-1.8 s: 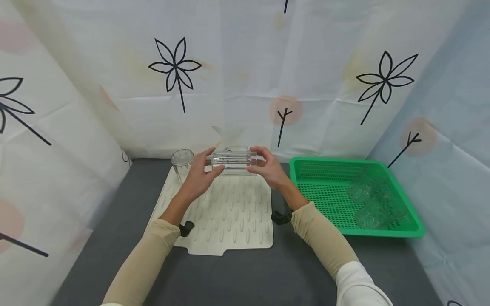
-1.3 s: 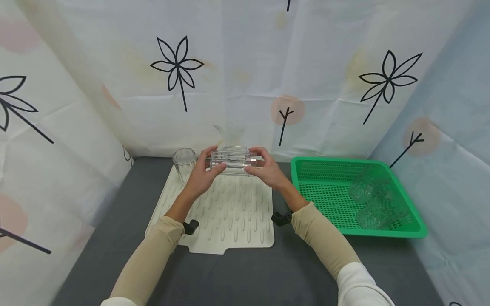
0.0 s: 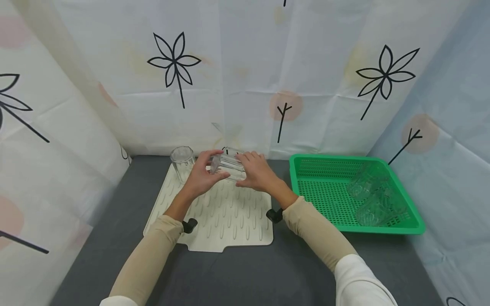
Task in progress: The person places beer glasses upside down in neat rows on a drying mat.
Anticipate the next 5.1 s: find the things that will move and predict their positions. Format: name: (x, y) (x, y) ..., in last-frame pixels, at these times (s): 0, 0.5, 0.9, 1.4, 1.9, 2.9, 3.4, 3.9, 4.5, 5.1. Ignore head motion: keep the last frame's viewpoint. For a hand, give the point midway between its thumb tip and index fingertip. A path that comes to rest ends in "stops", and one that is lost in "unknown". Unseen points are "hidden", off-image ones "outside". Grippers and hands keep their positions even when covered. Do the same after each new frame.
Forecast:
left hand: (224, 163) (219, 161) (202, 154) (177, 155) (171, 170) (170, 185) stops
right hand: (235, 171) (231, 170) (233, 167) (234, 167) (234, 171) (236, 173) (237, 173) (240, 165) (239, 153) (257, 149)

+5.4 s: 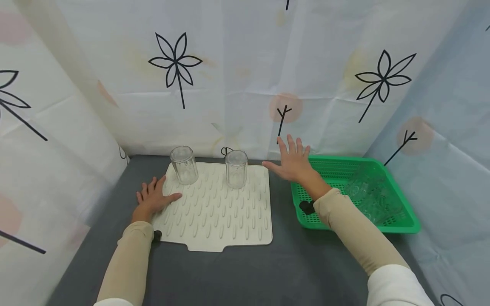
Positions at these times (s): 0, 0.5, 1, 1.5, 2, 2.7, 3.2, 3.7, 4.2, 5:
clear glass beer mug: (361, 182) (361, 182) (361, 182) (361, 182) (361, 182) (361, 182) (361, 181) (357, 180) (348, 177) (344, 165)
right hand: (272, 150) (298, 148) (317, 153) (342, 159) (362, 165) (363, 172) (361, 169) (350, 168) (343, 168) (346, 156)

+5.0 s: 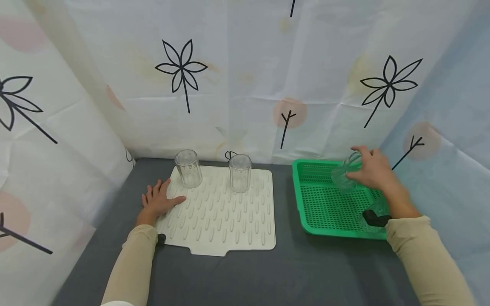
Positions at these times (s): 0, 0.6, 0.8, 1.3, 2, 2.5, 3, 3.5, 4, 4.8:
clear glass beer mug: (348, 171) (336, 165) (331, 162) (319, 159) (295, 164) (274, 171) (255, 177) (237, 185) (224, 190) (203, 197)
right hand: (350, 161) (344, 159) (340, 159) (331, 157) (305, 165) (285, 172) (265, 177) (248, 185) (234, 189) (213, 197)

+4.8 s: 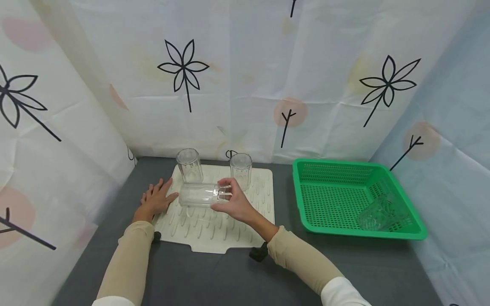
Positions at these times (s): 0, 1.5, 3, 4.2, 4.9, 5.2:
clear glass beer mug: (204, 195) (193, 196) (191, 193) (192, 193) (185, 196) (186, 195)
right hand: (213, 195) (202, 195) (201, 195) (196, 199) (188, 201) (186, 201)

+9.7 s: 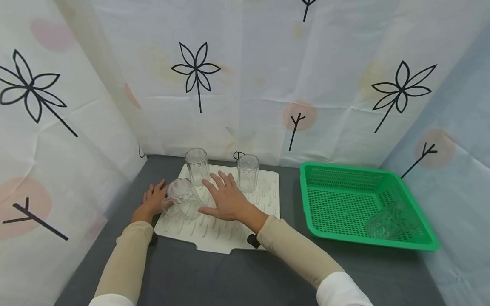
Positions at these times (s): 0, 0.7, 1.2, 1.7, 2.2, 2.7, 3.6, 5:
right hand: (200, 195) (224, 184) (242, 179) (264, 178) (292, 174) (329, 174) (378, 194) (382, 211)

